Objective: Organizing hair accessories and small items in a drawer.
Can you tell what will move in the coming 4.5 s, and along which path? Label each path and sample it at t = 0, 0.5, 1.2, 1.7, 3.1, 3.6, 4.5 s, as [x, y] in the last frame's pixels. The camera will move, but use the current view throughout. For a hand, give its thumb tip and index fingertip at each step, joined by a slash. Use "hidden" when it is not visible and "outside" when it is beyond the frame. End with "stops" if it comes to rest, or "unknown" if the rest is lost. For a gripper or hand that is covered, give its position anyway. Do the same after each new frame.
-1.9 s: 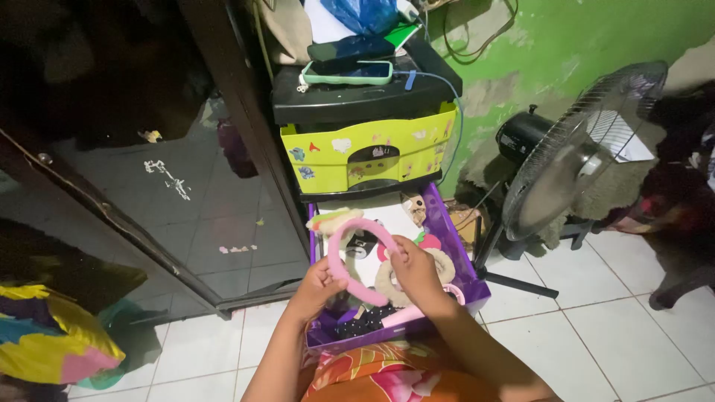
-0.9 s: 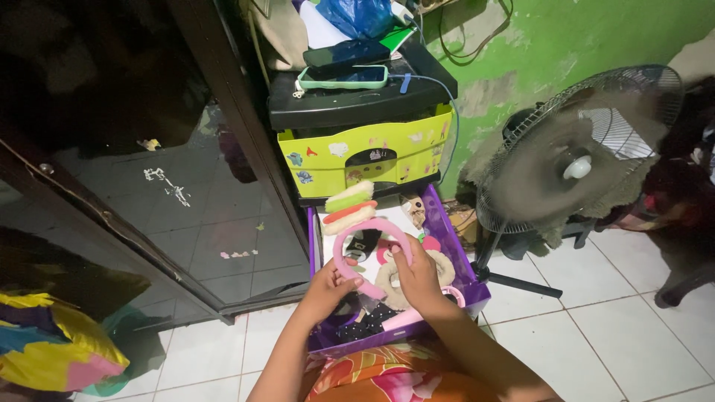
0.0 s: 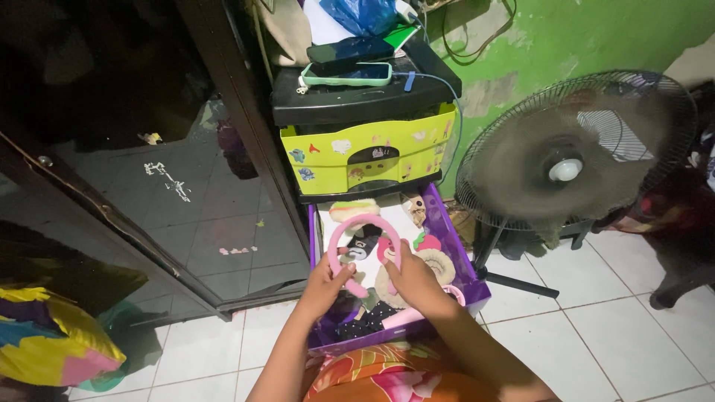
pink headband with plush burger: [361, 243] [359, 243] [359, 250] [361, 247] [344, 318] [350, 292] [345, 303]
left hand: [352, 268]/[348, 252] [343, 275]/[344, 249] [342, 259]/[351, 253] [349, 273]/[354, 264] [360, 287]/[365, 278] [354, 285]/[354, 279] [355, 273]/[357, 272]
right hand: [386, 261]/[401, 241] [386, 266]/[398, 252] [384, 271]/[396, 253] [392, 264]/[391, 245] [370, 286]/[366, 278] [372, 302]/[359, 276] [374, 283]/[363, 272]

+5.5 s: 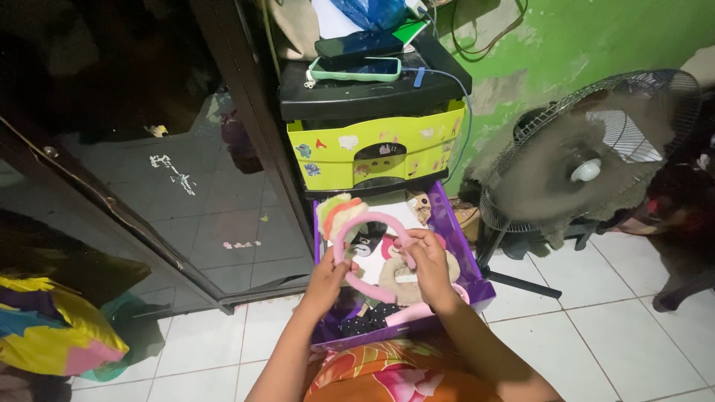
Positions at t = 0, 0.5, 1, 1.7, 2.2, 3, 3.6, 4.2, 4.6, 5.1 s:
pink headband with plush burger: [363, 243] [367, 243] [353, 244] [368, 241] [368, 209] [342, 241] [340, 237] [340, 228] stops
left hand: [347, 261]/[349, 247] [352, 262]/[350, 245] [347, 259]/[347, 253] [352, 259]/[349, 242] [349, 259]/[326, 238] [356, 273]/[360, 262] [353, 264]/[357, 256] [353, 253]/[355, 247] [350, 254]/[353, 247] [352, 259]/[354, 244]
right hand: [409, 243]/[404, 233] [411, 233]/[400, 239] [397, 237]/[384, 240] [410, 241]/[394, 235] [411, 232]/[400, 219] [367, 278]/[366, 270] [366, 271]/[365, 265] [365, 262]/[367, 256] [362, 265]/[361, 257] [358, 265]/[364, 263]

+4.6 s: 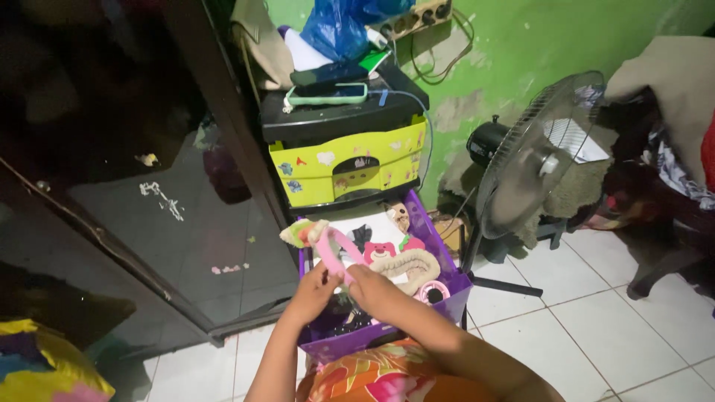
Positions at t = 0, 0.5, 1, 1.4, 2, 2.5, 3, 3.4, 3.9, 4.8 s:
left hand: [340, 274]/[342, 268] [342, 280]/[342, 264] [336, 280]/[337, 264] [342, 288]/[341, 267] [340, 285]/[334, 257] [337, 282]/[332, 255] [336, 284]/[331, 256] [337, 283]/[331, 254] [346, 294]/[346, 274] [345, 297]/[345, 266]
right hand: [352, 285]/[350, 277] [348, 284]/[354, 282] [351, 293]/[350, 279] [356, 295]/[351, 281] [351, 294]/[353, 292] [350, 295]/[350, 289] [350, 301]/[346, 290] [357, 293]/[350, 285] [349, 303]/[348, 283] [356, 297]/[352, 285]

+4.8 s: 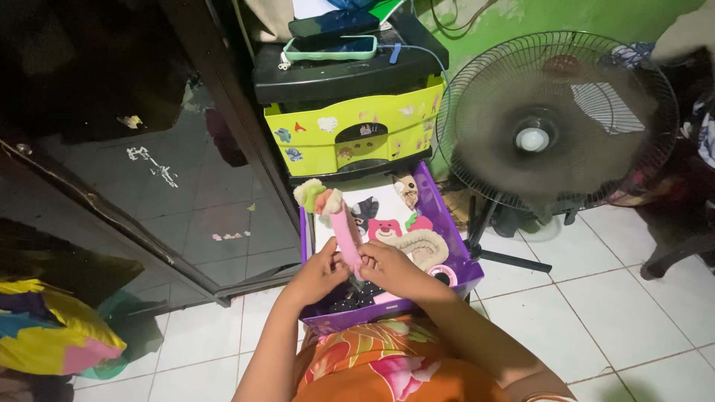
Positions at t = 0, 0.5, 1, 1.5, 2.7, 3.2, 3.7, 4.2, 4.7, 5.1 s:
pink headband with plush burger: [338, 223] [328, 237] [333, 238] [329, 231] [318, 234] [322, 234] [325, 231] [320, 247] [324, 234] [321, 242]
left hand: [350, 271]/[351, 239] [348, 264]/[348, 248] [334, 248]/[337, 232] [335, 253]/[332, 229] [349, 266]/[349, 255] [353, 272]/[354, 261] [346, 263]/[346, 254] [356, 267]/[355, 255] [357, 269]/[360, 255] [353, 264]/[352, 254]

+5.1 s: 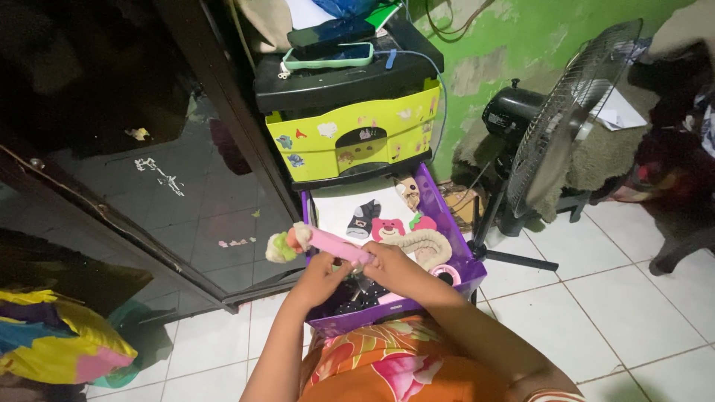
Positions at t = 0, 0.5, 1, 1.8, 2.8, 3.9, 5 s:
pink headband with plush burger: [322, 245] [334, 224] [364, 228] [381, 228] [347, 223] [336, 227] [333, 211]
beige headband with pink bear: [413, 243] [413, 243] [413, 243] hidden [399, 256] [373, 225] [370, 242]
left hand: [353, 266]/[352, 255] [354, 278]/[355, 256] [355, 284]/[360, 269] [338, 260]/[330, 222] [348, 255]/[316, 214] [355, 258]/[339, 221] [339, 248]/[340, 241]
right hand: [365, 268]/[362, 260] [365, 273]/[360, 263] [390, 225]/[385, 227] [393, 205]/[380, 201] [396, 250]/[402, 232] [387, 197]/[375, 191] [384, 210]/[387, 206]

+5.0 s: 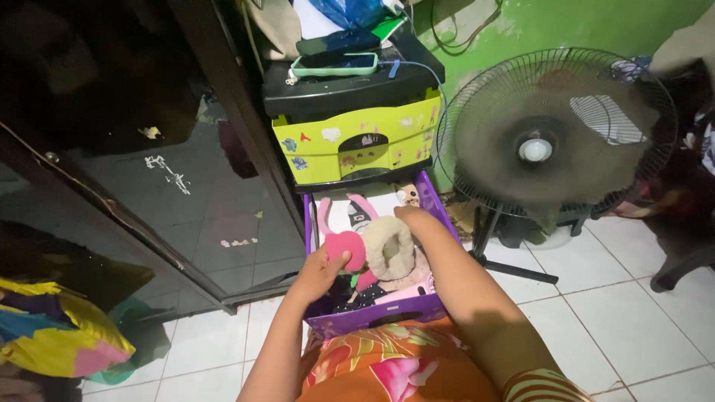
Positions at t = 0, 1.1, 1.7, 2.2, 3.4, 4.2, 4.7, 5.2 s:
pink headband with plush burger: [342, 217] [350, 236] [348, 232] [340, 224] [331, 216] stops
beige headband with pink bear: [377, 249] [389, 183] [400, 216] [400, 216] [400, 216] hidden hidden hidden
stack of white papers and pictures: [363, 219] [363, 219] [363, 219] [363, 219] [347, 244] [342, 228] [342, 230] [350, 255]
left hand: [347, 254]/[348, 246] [364, 290]/[363, 253] [361, 295]/[362, 249] [343, 262]/[343, 223] [354, 268]/[332, 228] [355, 266]/[321, 222] [355, 266]/[321, 223] [362, 265]/[349, 259]
right hand: [390, 218]/[392, 214] [385, 198]/[387, 182] [382, 272]/[383, 249] [367, 301]/[358, 237] [375, 232]/[366, 224] [382, 214]/[380, 198] [381, 220]/[377, 205] [379, 220]/[383, 215]

